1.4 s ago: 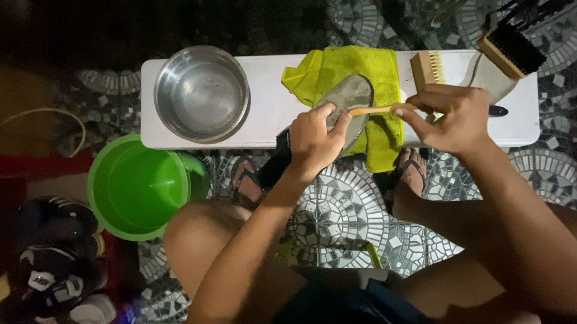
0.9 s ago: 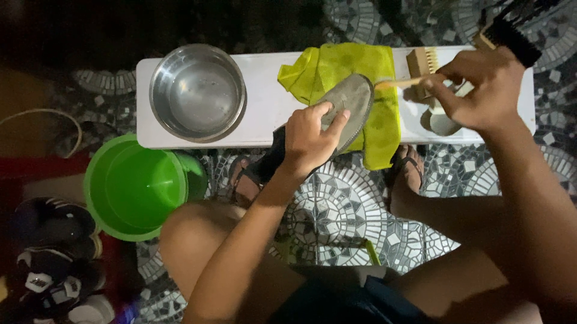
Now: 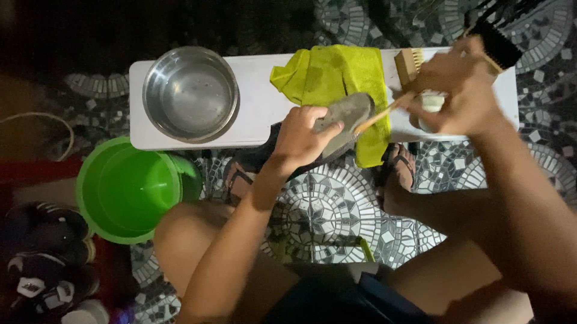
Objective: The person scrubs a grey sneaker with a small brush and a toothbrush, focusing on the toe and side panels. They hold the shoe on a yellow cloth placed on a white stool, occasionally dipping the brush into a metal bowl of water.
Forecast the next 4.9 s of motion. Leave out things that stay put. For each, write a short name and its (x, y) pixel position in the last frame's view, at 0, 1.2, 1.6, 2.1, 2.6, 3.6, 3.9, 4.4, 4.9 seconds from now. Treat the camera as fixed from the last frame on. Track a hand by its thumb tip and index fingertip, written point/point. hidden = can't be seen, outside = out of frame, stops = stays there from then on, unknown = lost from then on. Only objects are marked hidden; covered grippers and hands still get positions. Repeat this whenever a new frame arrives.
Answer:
grey sneaker with dark stripes: (316, 135) (323, 135) (324, 132) (326, 100) (332, 102) (332, 103) (332, 105) (330, 128) (324, 137)
wooden toothbrush: (388, 110) (360, 136) (370, 123) (364, 108) (358, 143) (353, 142) (347, 155) (380, 110) (373, 115)
left hand: (342, 123)/(313, 129) (344, 117)/(318, 128) (344, 107)/(315, 123) (319, 62)/(330, 72) (337, 79)/(317, 58) (340, 79)/(333, 85) (342, 76)/(329, 74) (353, 112)/(350, 108) (344, 155)/(338, 126)
right hand: (396, 102)/(406, 98) (363, 132)/(380, 123) (387, 114)/(388, 109) (373, 103)/(391, 95) (354, 146)/(377, 128) (349, 147)/(371, 126) (339, 160)/(365, 142) (383, 110)/(398, 97) (372, 112)/(396, 106)

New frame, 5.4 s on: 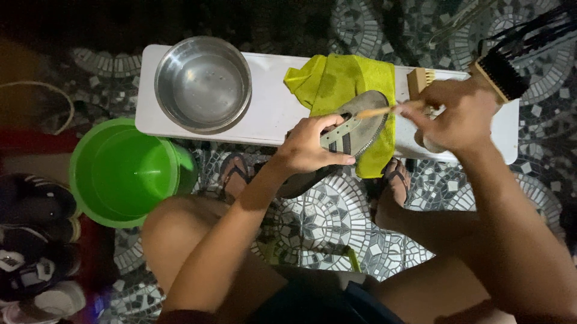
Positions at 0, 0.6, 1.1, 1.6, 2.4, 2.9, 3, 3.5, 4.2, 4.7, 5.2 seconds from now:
grey sneaker with dark stripes: (334, 142) (324, 125) (313, 123) (303, 135) (311, 132) (311, 134) (311, 131) (312, 124) (315, 137) (319, 142) (320, 140)
wooden toothbrush: (392, 109) (385, 113) (405, 65) (269, 91) (236, 97) (239, 100) (243, 98) (374, 57) (408, 94) (384, 119) (384, 132)
left hand: (352, 161)/(347, 129) (350, 152)/(339, 125) (329, 148)/(334, 118) (337, 131)/(336, 138) (333, 136)/(329, 139) (339, 140)/(335, 140) (338, 143)/(333, 141) (334, 151)/(330, 122) (351, 134)/(331, 131) (330, 165)/(339, 129) (346, 172)/(338, 139)
right hand: (396, 109)/(422, 104) (387, 115)/(409, 112) (415, 80)/(419, 76) (303, 102)/(288, 88) (263, 99)/(262, 103) (268, 105)/(262, 105) (275, 106)/(272, 109) (391, 69)/(407, 81) (425, 96)/(428, 98) (392, 120)/(411, 123) (391, 133)/(411, 123)

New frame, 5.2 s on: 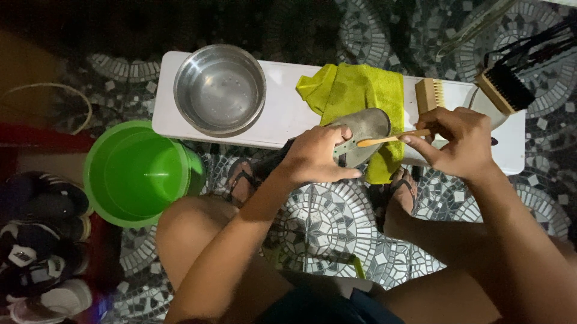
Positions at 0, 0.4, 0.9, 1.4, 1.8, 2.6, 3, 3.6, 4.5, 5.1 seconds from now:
wooden toothbrush: (395, 138) (394, 139) (393, 139) (414, 118) (394, 141) (388, 143) (409, 119) (407, 123) (412, 133) (406, 129)
left hand: (356, 176)/(349, 143) (370, 159)/(346, 144) (370, 162)/(347, 147) (369, 161)/(349, 145) (370, 162)/(346, 148) (369, 163)/(348, 145) (368, 160)/(349, 144) (368, 160)/(349, 144) (369, 158)/(328, 148) (364, 172)/(326, 153)
right hand: (402, 138)/(421, 129) (394, 141)/(420, 129) (393, 142)/(417, 128) (412, 118)/(442, 113) (392, 142)/(423, 132) (387, 145)/(415, 133) (408, 119)/(445, 117) (409, 122)/(440, 119) (408, 135)/(432, 124) (400, 123)/(426, 123)

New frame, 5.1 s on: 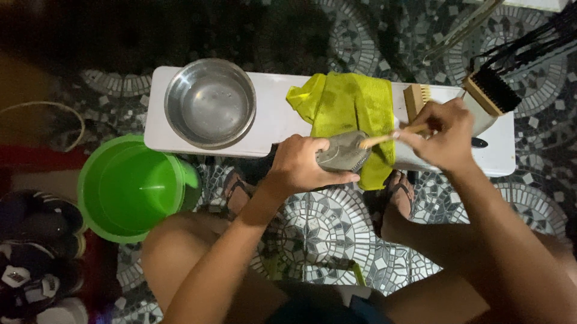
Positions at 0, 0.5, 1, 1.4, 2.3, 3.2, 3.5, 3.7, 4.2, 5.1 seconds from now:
grey sneaker with dark stripes: (314, 157) (310, 157) (309, 158) (310, 158) (315, 160) (316, 155) (316, 155) (318, 157) (317, 159) (300, 154)
wooden toothbrush: (395, 135) (388, 140) (384, 148) (401, 133) (382, 154) (377, 165) (379, 164) (408, 137) (404, 132) (403, 117)
left hand: (354, 180)/(317, 163) (353, 180)/(314, 163) (350, 182)/(314, 165) (352, 185)/(310, 165) (348, 195)/(323, 158) (358, 188)/(329, 160) (360, 186)/(332, 159) (360, 182)/(327, 157) (358, 185)/(330, 158) (351, 170)/(318, 142)
right hand: (388, 130)/(414, 129) (382, 134)/(404, 132) (379, 144)/(401, 139) (394, 137)/(417, 133) (374, 152)/(405, 144) (374, 169)/(402, 158) (376, 169)/(405, 158) (407, 138)/(437, 131) (403, 133)/(429, 128) (400, 115)/(438, 117)

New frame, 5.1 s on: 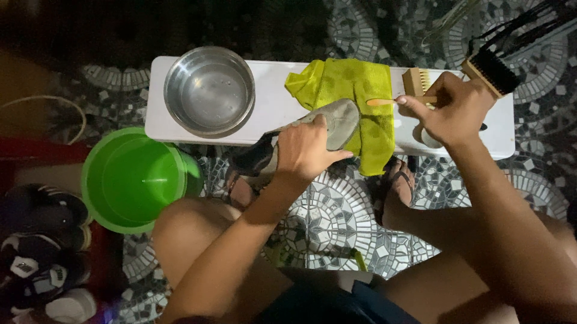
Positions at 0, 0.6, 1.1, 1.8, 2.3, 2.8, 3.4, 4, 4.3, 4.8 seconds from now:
grey sneaker with dark stripes: (299, 140) (303, 139) (305, 137) (304, 138) (304, 136) (301, 137) (318, 136) (320, 130) (317, 131) (316, 132)
wooden toothbrush: (402, 101) (394, 104) (385, 112) (396, 98) (378, 102) stops
small white brush with black handle: (481, 126) (481, 126) (481, 126) (481, 126) (481, 126) (461, 118) (485, 107) (413, 91) (409, 82) (414, 78)
left hand: (351, 154)/(318, 128) (356, 137)/(330, 130) (354, 132)/(331, 126) (351, 128)/(329, 127) (347, 127)/(325, 130) (348, 127)/(331, 126) (360, 129)/(339, 129) (356, 124)/(343, 129) (351, 126)/(341, 131) (346, 124)/(337, 131)
right hand: (398, 99)/(436, 100) (391, 104)/(417, 110) (381, 115)/(409, 118) (396, 99)/(422, 105) (402, 100)/(405, 95) (462, 137)/(459, 118) (462, 123)/(470, 113) (386, 120)/(389, 111) (387, 114)/(391, 106) (401, 105)/(415, 96)

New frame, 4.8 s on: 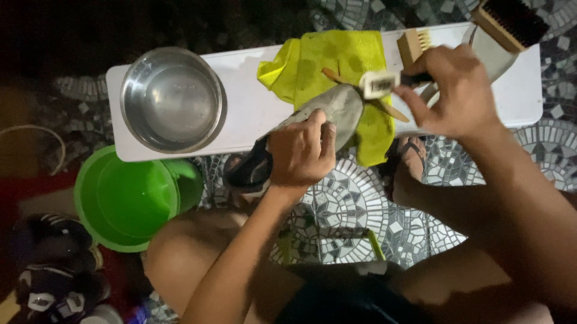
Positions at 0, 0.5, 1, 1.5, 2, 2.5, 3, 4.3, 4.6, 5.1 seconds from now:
small white brush with black handle: (398, 81) (379, 117) (392, 88) (377, 118) (397, 93) (389, 91) (385, 94) (364, 98) (360, 120) (357, 122)
right hand: (395, 90)/(412, 75) (374, 128)/(383, 110) (387, 98)/(401, 81) (368, 125)/(385, 110) (393, 92)/(408, 87) (386, 84)/(402, 105) (380, 92)/(395, 89) (353, 96)/(382, 95) (342, 127)/(383, 109) (342, 127)/(379, 111)

